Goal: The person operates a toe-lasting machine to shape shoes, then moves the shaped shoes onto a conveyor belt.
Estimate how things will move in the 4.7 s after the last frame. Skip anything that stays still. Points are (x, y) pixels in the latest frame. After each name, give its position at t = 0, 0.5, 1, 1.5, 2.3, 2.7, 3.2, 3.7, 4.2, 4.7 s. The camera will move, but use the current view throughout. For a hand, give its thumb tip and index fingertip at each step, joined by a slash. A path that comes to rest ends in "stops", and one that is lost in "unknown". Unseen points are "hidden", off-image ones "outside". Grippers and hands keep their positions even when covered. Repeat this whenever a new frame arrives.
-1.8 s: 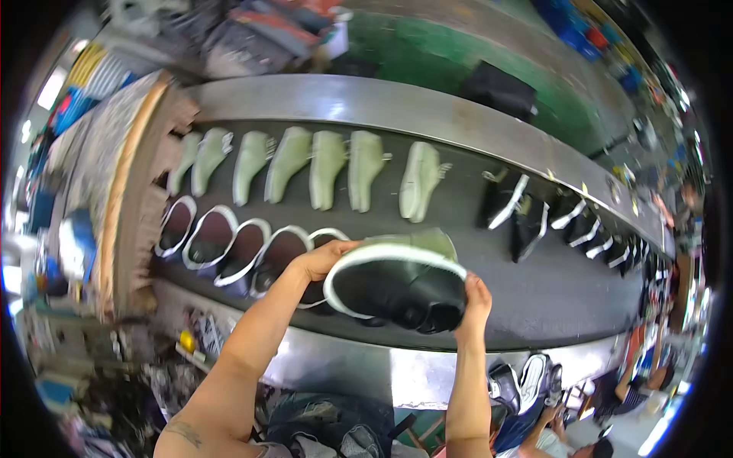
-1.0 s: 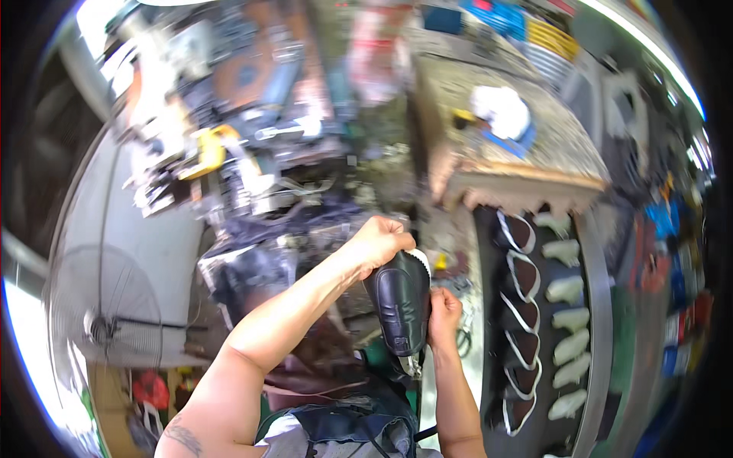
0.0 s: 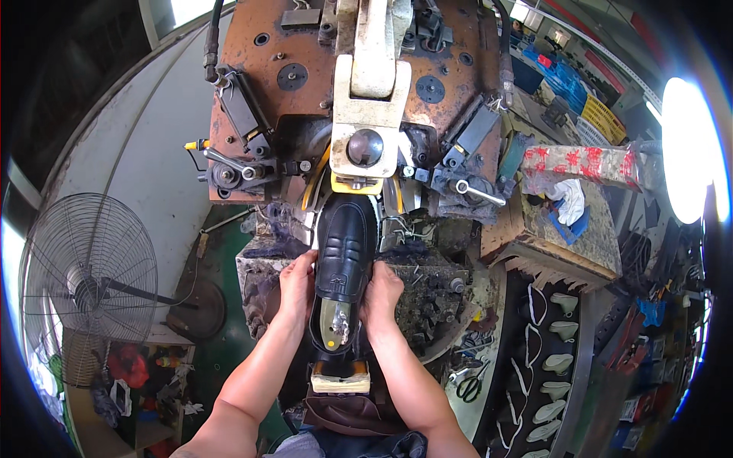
black leather shoe on a last: hidden hidden (258, 374) (479, 400) outside stops
black leather shoe upper: (345, 250) (339, 265) (339, 265) (339, 265) (339, 265) (339, 265) (339, 265) hidden hidden hidden
black leather shoe upper: outside outside outside outside outside outside (534, 397) (434, 320) (346, 243) (347, 241)
pale green shoe last: (543, 433) (543, 433) (543, 433) (543, 433) (533, 456) (522, 456) (499, 436) (444, 385) (349, 317) (348, 315)
left hand: (311, 252)/(319, 256) (326, 340)/(329, 331) (258, 368)/(242, 352) (527, 388)/(525, 370) outside/(535, 454) (527, 443)/(529, 443) (555, 359)/(549, 362) (416, 233)/(427, 252) (311, 246)/(318, 250) (311, 248)/(318, 251)
right hand: (374, 261)/(370, 274) (393, 285)/(383, 295) (392, 308)/(385, 324) (475, 425)/(495, 395) outside outside (522, 419)/(510, 409) (448, 309)/(447, 331) (375, 253)/(371, 268) (372, 253)/(369, 267)

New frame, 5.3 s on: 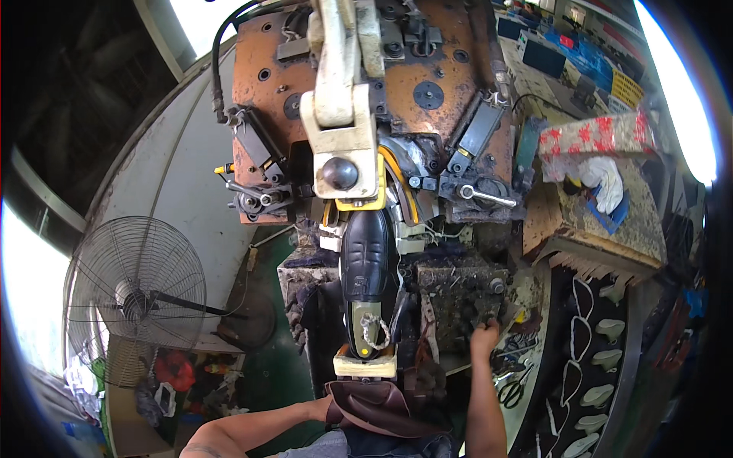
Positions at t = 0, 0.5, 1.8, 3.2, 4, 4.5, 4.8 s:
black leather shoe upper: hidden (313, 400) outside stops
black leather shoe upper: hidden hidden outside (491, 323) (367, 238) stops
pale green shoe last: (584, 447) (584, 447) outside (492, 393) (361, 313) stops
left hand: (330, 409)/(333, 405) (302, 391)/(293, 378) outside (493, 234)/(496, 257) (334, 242)/(341, 246) (336, 246)/(342, 250) (335, 254)/(345, 255)
right hand: (482, 322)/(487, 322) (454, 341)/(461, 334) outside (512, 316)/(506, 332) (400, 252)/(393, 263) stops

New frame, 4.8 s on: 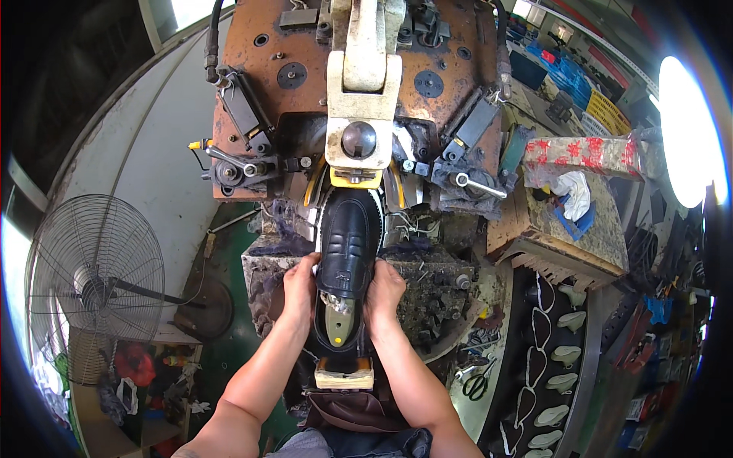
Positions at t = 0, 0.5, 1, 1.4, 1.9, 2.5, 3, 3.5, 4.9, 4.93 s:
black leather shoe upper: hidden hidden hidden (380, 405) (513, 429) outside stops
black leather shoe upper: (348, 244) (350, 245) (343, 266) stops
black leather shoe upper: outside outside outside outside outside outside (529, 452) (522, 375) (348, 235) (347, 235)
pale green shoe last: (540, 456) (540, 456) (540, 456) (540, 456) (540, 456) outside outside (514, 419) (352, 310) (351, 310)
left hand: (311, 255)/(321, 257) (309, 262)/(318, 276) (289, 395)/(301, 380) (418, 354)/(409, 316) (544, 435)/(549, 423) outside/(539, 456) (543, 438)/(540, 441) (553, 334)/(542, 339) (312, 245)/(319, 250) (312, 245)/(319, 249)
right hand: (376, 260)/(371, 272) (394, 267)/(382, 279) (386, 292)/(379, 306) (406, 420)/(396, 362) (494, 436)/(512, 429) outside outside (530, 387)/(518, 386) (372, 250)/(370, 262) (372, 249)/(369, 262)

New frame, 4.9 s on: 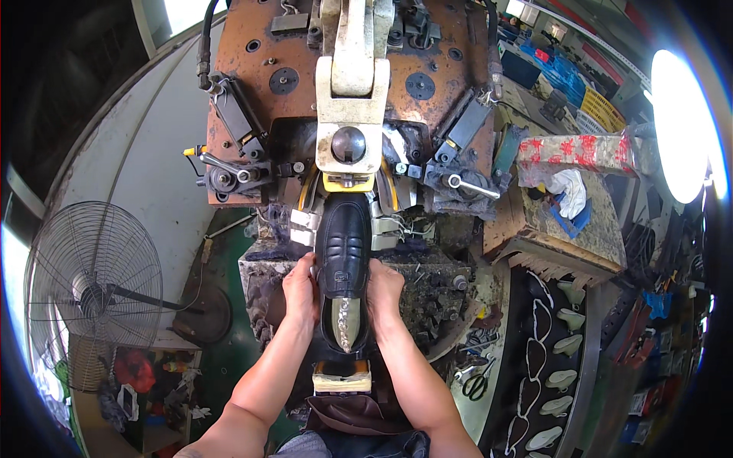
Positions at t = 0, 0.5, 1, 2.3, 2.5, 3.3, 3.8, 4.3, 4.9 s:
black leather shoe upper: hidden hidden hidden outside outside (533, 416) (484, 330) (351, 238) (348, 235)
pale green shoe last: (543, 437) (543, 437) (543, 437) outside outside (524, 452) (481, 392) (353, 317) (342, 312)
left hand: (309, 253)/(315, 258) (314, 363)/(318, 364) (311, 413)/(304, 392) outside outside/(538, 456) (559, 385)/(553, 388) (503, 253)/(499, 276) (316, 245)/(326, 251) (317, 250)/(323, 252)
right hand: (369, 260)/(366, 272) (414, 294)/(397, 303) (402, 300)/(389, 313) outside outside (520, 448)/(519, 443) (498, 323)/(491, 336) (377, 255)/(375, 265) (375, 253)/(371, 263)

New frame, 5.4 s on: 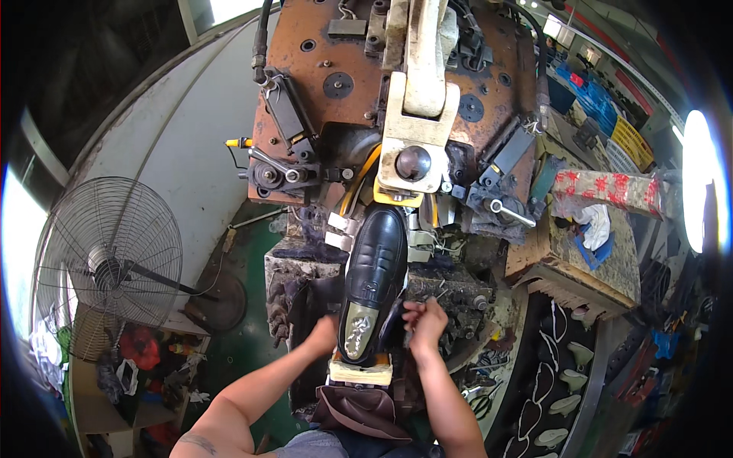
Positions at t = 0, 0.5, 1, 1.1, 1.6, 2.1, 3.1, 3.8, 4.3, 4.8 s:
black leather shoe upper: hidden (283, 373) (542, 411) (550, 422) outside hidden hidden hidden hidden hidden
black leather shoe upper: outside outside outside outside outside outside (540, 382) (381, 244) stops
pale green shoe last: (555, 435) (555, 435) (555, 435) (555, 435) (555, 435) outside (529, 429) (386, 321) (369, 317) (376, 317)
left hand: (346, 329)/(344, 327) (281, 353)/(270, 335) (534, 386)/(530, 364) (545, 401)/(543, 387) outside outside (556, 334)/(547, 345) (339, 253)/(344, 260) (339, 247)/(343, 252) (337, 262)/(336, 270)
right hand: (431, 298)/(419, 307) (411, 312)/(401, 328) (468, 424)/(492, 385) (483, 431)/(512, 413) outside outside (534, 386)/(523, 390) (404, 259)/(400, 269) (396, 262)/(395, 275) (408, 263)/(398, 272)

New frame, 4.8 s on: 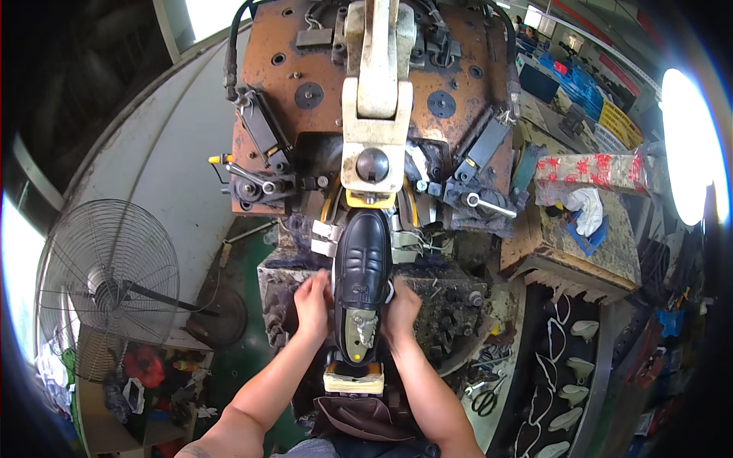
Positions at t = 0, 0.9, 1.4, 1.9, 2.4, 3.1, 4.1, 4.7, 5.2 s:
black leather shoe upper: hidden (278, 378) (515, 413) outside outside outside hidden hidden hidden
black leather shoe upper: (363, 260) (354, 280) (354, 280) hidden hidden hidden hidden hidden hidden
black leather shoe upper: outside outside outside outside outside (523, 402) (364, 257) stops
pale green shoe last: (553, 451) (553, 451) (553, 451) (553, 451) outside (511, 444) (354, 330) (353, 329) (360, 333)
left hand: (325, 278)/(326, 286) (270, 370)/(262, 354) (552, 405)/(550, 390) outside outside (565, 368)/(558, 374) (328, 261)/(334, 265) (328, 263)/(335, 264) (328, 369)/(305, 351)
right hand: (397, 278)/(386, 287) (425, 334)/(424, 328) (477, 426)/(511, 408) outside outside (528, 429)/(517, 426) (393, 271)/(383, 275) (389, 266)/(379, 272) (425, 293)/(416, 309)

